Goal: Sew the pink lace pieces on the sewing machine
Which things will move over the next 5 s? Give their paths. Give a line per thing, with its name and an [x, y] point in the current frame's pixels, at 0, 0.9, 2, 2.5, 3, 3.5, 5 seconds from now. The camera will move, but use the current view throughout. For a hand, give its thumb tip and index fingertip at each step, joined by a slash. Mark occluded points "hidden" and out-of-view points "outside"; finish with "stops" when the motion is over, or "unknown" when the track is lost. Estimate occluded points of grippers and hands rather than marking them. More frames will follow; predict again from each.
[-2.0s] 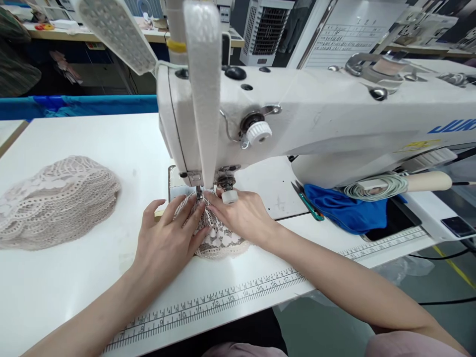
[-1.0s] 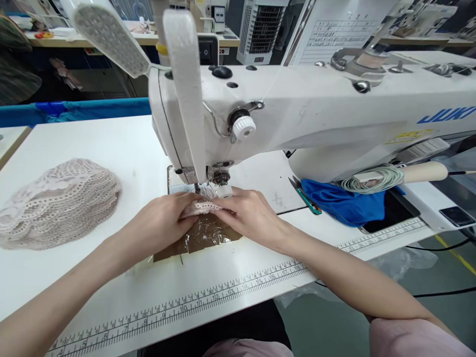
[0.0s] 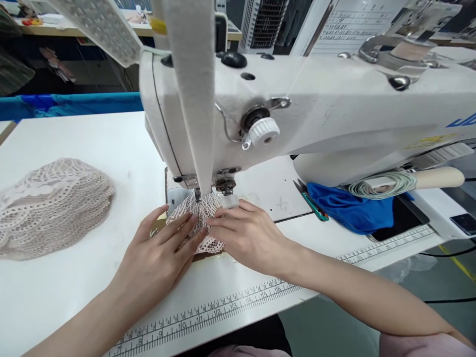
pink lace piece: [198, 214] [199, 208] [198, 202] [194, 204] [194, 200] [193, 199] [188, 190]
left hand: [193, 243]/[207, 230] [189, 224]/[203, 210] [199, 214]/[195, 228] [192, 231]/[203, 220] [189, 220]/[201, 210] [189, 231]/[200, 217] [187, 214]/[194, 199]
right hand: [218, 228]/[213, 234] [217, 208]/[210, 216] [206, 208]/[205, 210] [214, 220]/[206, 226] [214, 210]/[206, 216] [206, 221]/[204, 214] [209, 211]/[208, 207]

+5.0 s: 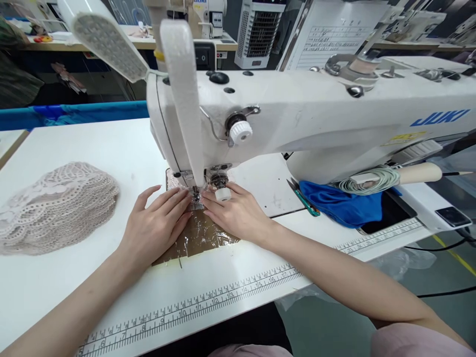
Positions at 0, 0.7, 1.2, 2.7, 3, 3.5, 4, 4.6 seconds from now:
pink lace piece: [187, 188] [190, 228] [197, 228] [193, 212] [200, 221] [197, 217] [195, 213] [194, 204]
left hand: [187, 210]/[193, 196] [185, 214]/[192, 206] [196, 221]/[203, 207] [197, 234]/[196, 224] [191, 233]/[201, 217] [186, 228]/[199, 213] [185, 224]/[197, 208] [188, 223]/[198, 210]
right hand: [207, 207]/[206, 204] [212, 215]/[202, 220] [208, 215]/[205, 206] [209, 222]/[203, 216] [211, 222]/[209, 226] [211, 216]/[205, 220] [209, 216]/[203, 218] [211, 213]/[203, 214]

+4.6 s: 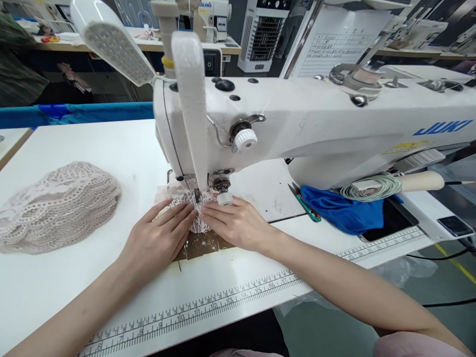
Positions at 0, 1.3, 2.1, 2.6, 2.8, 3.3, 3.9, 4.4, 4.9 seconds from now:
pink lace piece: [195, 207] [183, 191] [176, 184] [175, 180] [173, 181] [198, 266] [204, 269] [217, 274] [216, 276]
left hand: [189, 226]/[199, 212] [191, 222]/[198, 207] [194, 220]/[196, 202] [189, 215]/[189, 194] [179, 209]/[179, 194] [196, 247]/[191, 241] [186, 226]/[183, 227] [199, 237]/[192, 230] [187, 231]/[187, 235]
right hand: [212, 216]/[204, 217] [211, 212]/[202, 209] [216, 207]/[203, 206] [219, 206]/[207, 206] [220, 209]/[204, 208] [215, 249]/[206, 258] [206, 231]/[198, 219] [199, 229]/[205, 238] [205, 232]/[200, 224]

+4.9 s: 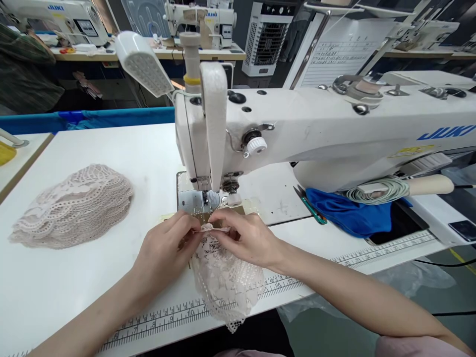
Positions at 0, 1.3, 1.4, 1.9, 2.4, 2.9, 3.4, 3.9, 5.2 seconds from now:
pink lace piece: [225, 273] [227, 274] [227, 274] [234, 276] [233, 258] [235, 253] [236, 246] [233, 240] [231, 230]
left hand: [198, 229]/[198, 233] [198, 232]/[200, 238] [199, 232]/[200, 239] [208, 242]/[211, 246] [206, 229]/[207, 220] [206, 233]/[214, 227] [207, 229]/[216, 217] [207, 231]/[216, 215] [207, 225]/[214, 210]
right hand: [214, 231]/[209, 223] [222, 231]/[208, 229] [221, 231]/[207, 228] [224, 243]/[221, 246] [214, 212]/[211, 217] [212, 217]/[206, 205] [228, 201]/[226, 190] [217, 218]/[213, 208] [218, 213]/[215, 203]

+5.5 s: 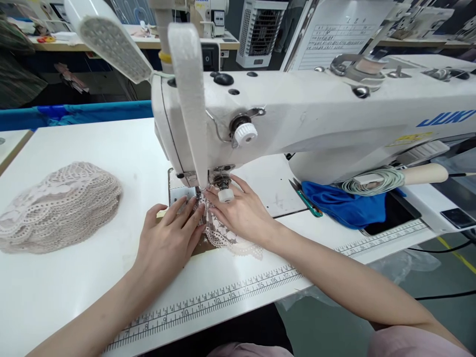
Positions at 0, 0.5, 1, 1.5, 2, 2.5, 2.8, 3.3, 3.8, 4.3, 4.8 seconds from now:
pink lace piece: [225, 224] [221, 210] [213, 204] [210, 205] [210, 202] [210, 200] [211, 199] stops
left hand: [199, 222]/[205, 206] [197, 224]/[204, 210] [198, 201]/[201, 211] [192, 224]/[204, 214] [193, 223]/[204, 214] [195, 221]/[204, 208] [195, 218]/[203, 204] [198, 228]/[203, 217] [197, 224]/[202, 212] [197, 222]/[201, 212] [195, 220]/[200, 210]
right hand: [212, 206]/[209, 200] [217, 211]/[217, 215] [215, 203]/[214, 206] [216, 217]/[210, 219] [217, 214]/[210, 219] [217, 211]/[211, 216] [217, 208]/[210, 212] [215, 214]/[208, 218] [214, 213]/[208, 217] [208, 220]/[204, 214] [207, 220]/[202, 211]

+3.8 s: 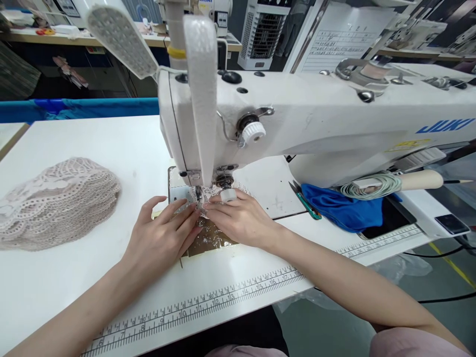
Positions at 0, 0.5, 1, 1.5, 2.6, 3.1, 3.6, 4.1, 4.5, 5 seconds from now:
pink lace piece: [216, 198] [217, 197] [215, 196] [213, 197] [186, 223] [178, 197] [175, 196] [172, 197] stops
left hand: [198, 223]/[202, 211] [197, 222]/[202, 211] [196, 219]/[200, 210] [195, 216]/[202, 205] [160, 205]/[168, 193] [195, 219]/[202, 201] [201, 225]/[204, 206] [201, 225]/[202, 206] [188, 229]/[196, 220] [194, 218]/[196, 201]
right hand: [215, 213]/[208, 216] [208, 220]/[205, 214] [208, 219]/[203, 211] [209, 216]/[203, 208] [215, 207]/[219, 210] [213, 219]/[204, 216] [215, 214]/[205, 207] [213, 217]/[205, 208] [214, 214]/[206, 209] [205, 204]/[203, 204]

